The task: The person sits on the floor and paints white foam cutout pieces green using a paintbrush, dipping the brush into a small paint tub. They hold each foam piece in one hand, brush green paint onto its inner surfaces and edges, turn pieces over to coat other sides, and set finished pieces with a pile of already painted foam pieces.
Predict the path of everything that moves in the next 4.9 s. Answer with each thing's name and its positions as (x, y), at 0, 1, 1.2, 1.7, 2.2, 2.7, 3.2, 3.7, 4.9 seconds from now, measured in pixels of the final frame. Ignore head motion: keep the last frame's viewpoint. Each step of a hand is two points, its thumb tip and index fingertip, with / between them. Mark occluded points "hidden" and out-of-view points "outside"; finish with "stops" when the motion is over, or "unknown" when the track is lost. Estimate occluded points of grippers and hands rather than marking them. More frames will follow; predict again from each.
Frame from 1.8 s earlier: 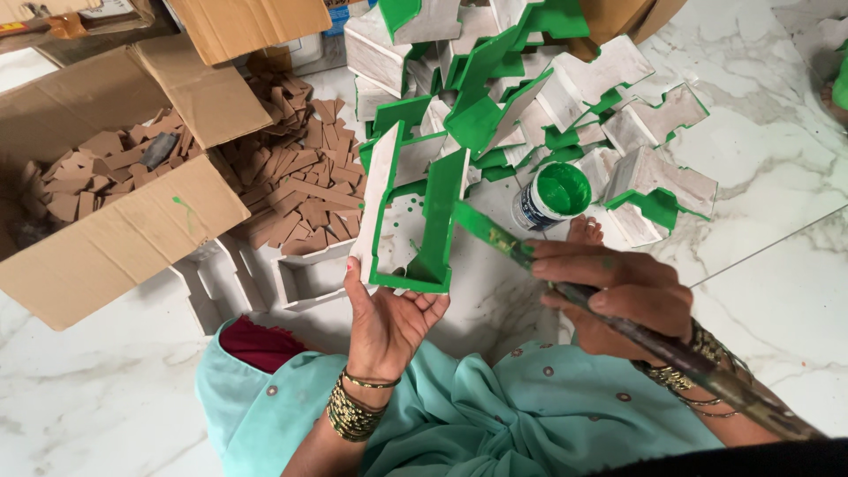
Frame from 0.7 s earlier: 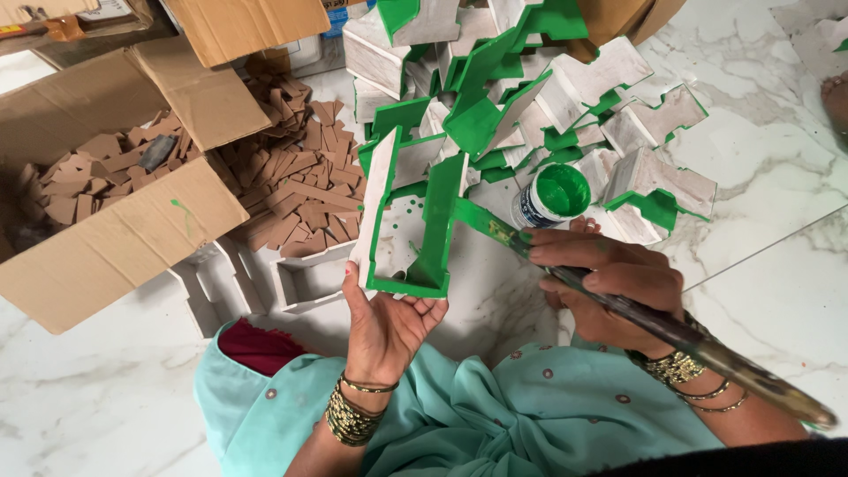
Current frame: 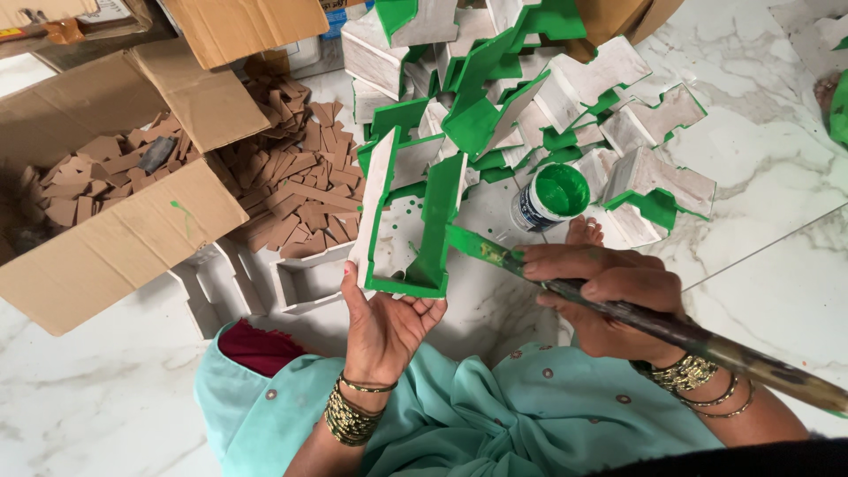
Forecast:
green-painted white foam holder: (409, 219) (408, 228) (413, 232) (405, 235) (406, 237) (401, 236) (398, 235) stops
long-handled paintbrush: (636, 315) (665, 255) (660, 240) (659, 250) (656, 218) (645, 218) (640, 220) (628, 236) (632, 232)
left hand: (344, 264)/(415, 262) (339, 269)/(410, 265) (344, 272)/(414, 268) (334, 270)/(405, 270) (333, 275)/(402, 279) (331, 274)/(398, 279) (326, 272)/(396, 278) (323, 273)/(391, 280) (319, 276)/(389, 280)
right hand: (544, 296)/(592, 286) (591, 254)/(658, 225) (584, 235)/(655, 212) (585, 247)/(659, 221) (589, 209)/(673, 193) (577, 212)/(647, 190) (576, 214)/(649, 192) (568, 230)/(639, 204) (590, 224)/(679, 201)

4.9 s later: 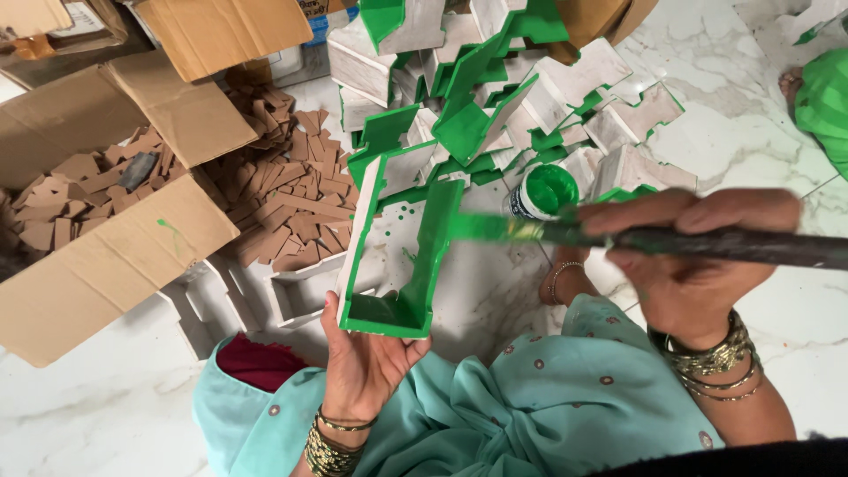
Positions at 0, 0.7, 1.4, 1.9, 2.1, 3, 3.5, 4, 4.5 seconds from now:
long-handled paintbrush: (649, 240) (645, 268) (612, 316) (613, 314) (615, 318) (679, 252) (658, 341) (648, 377) (658, 342)
left hand: (325, 293)/(395, 292) (322, 289)/(398, 286) (319, 291)/(397, 276) (320, 289)/(395, 275) (319, 290)/(396, 275) (326, 285)/(410, 276) (334, 293)/(408, 284) (330, 285)/(412, 286) (356, 307)/(372, 270)
right hand: (605, 233)/(696, 209) (572, 273)/(632, 250) (529, 310)/(580, 290) (535, 310)/(579, 285) (524, 311)/(564, 288) (701, 274)/(780, 248) (583, 336)/(647, 319) (562, 370)/(612, 360) (628, 358)/(697, 335)

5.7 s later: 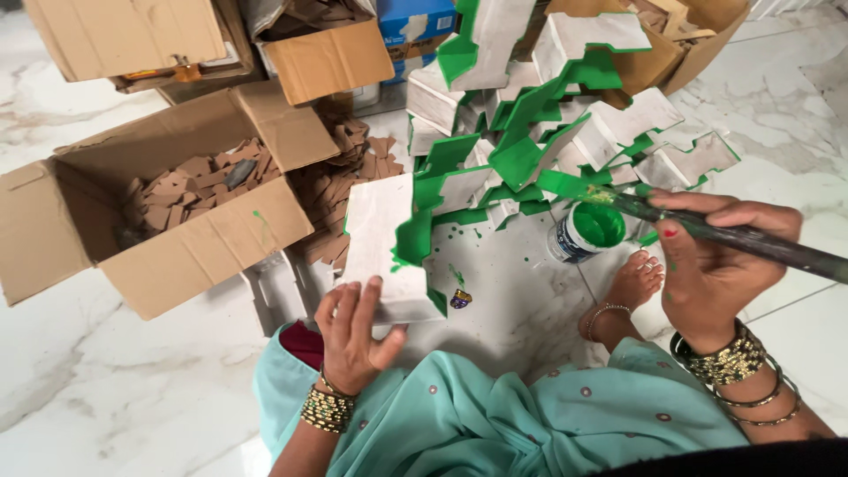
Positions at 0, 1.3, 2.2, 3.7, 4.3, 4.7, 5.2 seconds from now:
green-painted white foam holder: (391, 249) (274, 233) (487, 216) (705, 162) stops
long-handled paintbrush: (689, 224) (769, 216) outside outside stops
left hand: (397, 313)/(400, 312) (224, 275)/(248, 242) (470, 234)/(478, 227) (744, 150)/(672, 164) (751, 141)/(677, 158) (752, 145)/(675, 159) (758, 146)/(680, 160)
right hand: (665, 217)/(722, 220) (796, 215)/(836, 216) outside outside stops

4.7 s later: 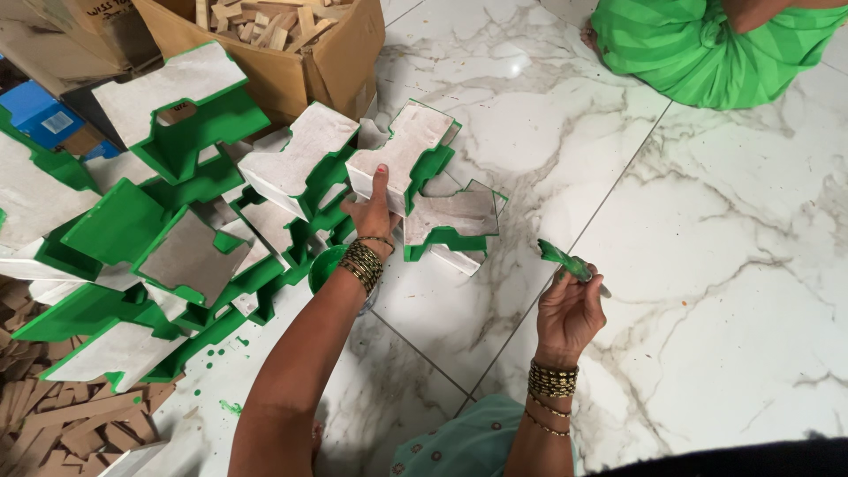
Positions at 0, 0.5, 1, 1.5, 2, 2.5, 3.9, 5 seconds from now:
long-handled paintbrush: (572, 265) (576, 266) (579, 268) (577, 267) (569, 266) (505, 278) (320, 300) (306, 439)
small tub of green paint: (326, 270) (326, 270) (326, 270) (326, 270) (326, 270) (326, 270) (327, 298) (322, 368)
left hand: (385, 156)/(350, 187) (387, 156)/(354, 188) (395, 163)/(357, 197) (398, 155)/(359, 195) (402, 166)/(354, 193) (167, 414)/(169, 386) outside outside
right hand: (601, 278)/(592, 271) (603, 279)/(595, 271) (606, 281)/(598, 274) (605, 279)/(597, 271) (599, 276)/(590, 269) (533, 276)/(524, 270) (296, 321)/(298, 310) (268, 450)/(275, 433)

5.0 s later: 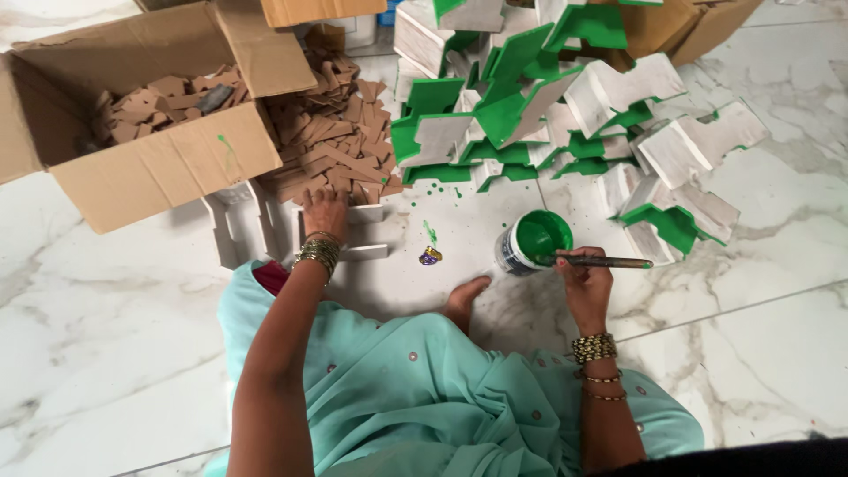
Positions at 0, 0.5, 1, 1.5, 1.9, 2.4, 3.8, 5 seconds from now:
long-handled paintbrush: (594, 260) (611, 263) (623, 259) (625, 258) (620, 262) (618, 253) (603, 249) (576, 222)
unpainted white foam holder: (341, 233) (364, 216) (372, 227) (392, 238) (404, 240) (402, 234) (384, 204) (380, 203)
left hand: (344, 212)/(346, 176) (377, 203)/(382, 171) (372, 194)/(333, 194) (416, 227)/(382, 190) (422, 253)/(382, 186) (411, 253)/(367, 181) (398, 219)/(324, 145) (396, 209)/(318, 136)
right hand: (556, 251)/(570, 243) (579, 246)/(598, 241) (598, 244)/(617, 241) (599, 245)/(615, 241) (592, 247)/(612, 244) (590, 244)/(614, 239) (583, 242)/(598, 235) (541, 220)/(556, 208)

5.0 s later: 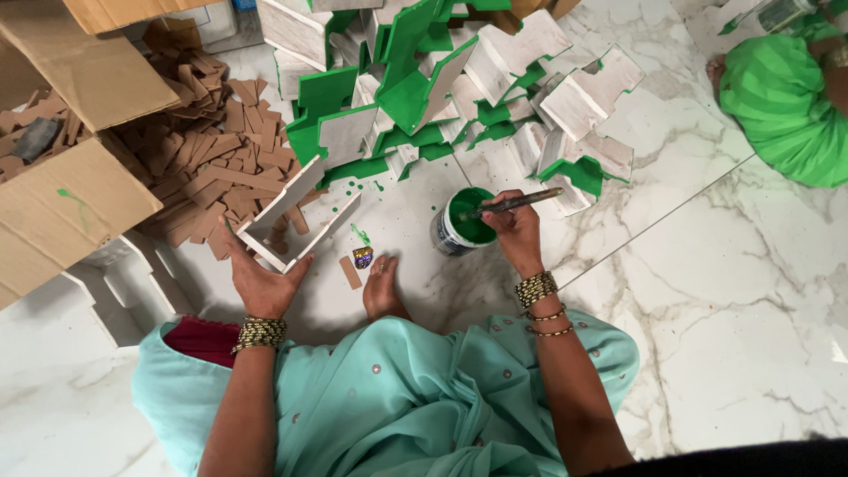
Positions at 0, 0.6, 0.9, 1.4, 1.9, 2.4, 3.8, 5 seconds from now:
long-handled paintbrush: (511, 203) (523, 209) (521, 211) (525, 208) (524, 204) (525, 201) (499, 224) (523, 198)
unpainted white foam holder: (297, 217) (295, 217) (294, 218) (293, 217) (290, 219) (295, 218) (289, 267) (309, 269)
left hand: (324, 238)/(202, 179) (321, 240)/(198, 185) (320, 242)/(197, 186) (320, 241)/(199, 187) (320, 240)/(191, 184) (322, 241)/(196, 185) (323, 284)/(171, 225) (335, 289)/(205, 219)
right hand: (478, 207)/(489, 192) (500, 209)/(508, 199) (498, 214)/(508, 203) (504, 213)/(511, 202) (509, 206)/(514, 195) (505, 204)/(514, 189) (493, 232)/(486, 216) (496, 192)/(505, 186)

